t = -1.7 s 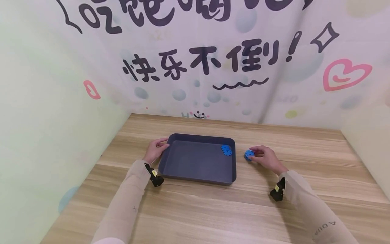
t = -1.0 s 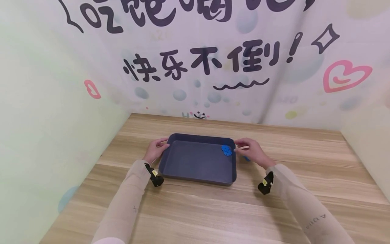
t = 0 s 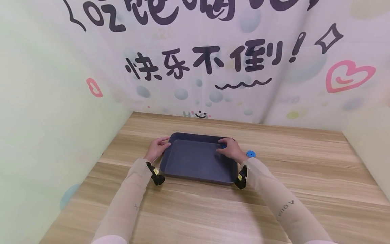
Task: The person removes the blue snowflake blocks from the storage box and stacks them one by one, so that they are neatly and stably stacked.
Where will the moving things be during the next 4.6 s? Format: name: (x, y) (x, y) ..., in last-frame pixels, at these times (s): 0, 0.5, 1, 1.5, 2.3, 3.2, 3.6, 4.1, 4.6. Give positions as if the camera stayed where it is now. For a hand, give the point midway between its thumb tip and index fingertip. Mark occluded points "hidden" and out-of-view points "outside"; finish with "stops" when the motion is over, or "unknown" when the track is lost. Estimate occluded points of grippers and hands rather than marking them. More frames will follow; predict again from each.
blue snowflake block: (222, 149) (220, 149) (219, 149) (214, 154) (212, 156) (212, 155) (214, 153) (226, 148) (242, 148)
right hand: (217, 145) (216, 148) (217, 148) (214, 152) (211, 156) (211, 156) (213, 153) (225, 149) (241, 148)

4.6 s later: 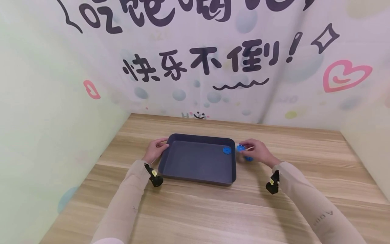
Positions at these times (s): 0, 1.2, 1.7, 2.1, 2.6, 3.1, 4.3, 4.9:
blue snowflake block: (241, 148) (249, 154) stops
blue snowflake block: (227, 150) (227, 150) (227, 150) (227, 150) (227, 150) hidden (215, 155) (214, 155)
right hand: (240, 148) (249, 153) (248, 154) (248, 151) (232, 148) (220, 144) (213, 148) (213, 153)

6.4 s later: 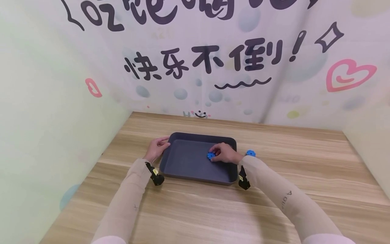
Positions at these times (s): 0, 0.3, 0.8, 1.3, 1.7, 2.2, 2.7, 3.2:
blue snowflake block: (211, 156) (213, 154) (225, 153) (241, 149) (250, 151) stops
right hand: (210, 155) (212, 154) (224, 154) (240, 150) (249, 151) stops

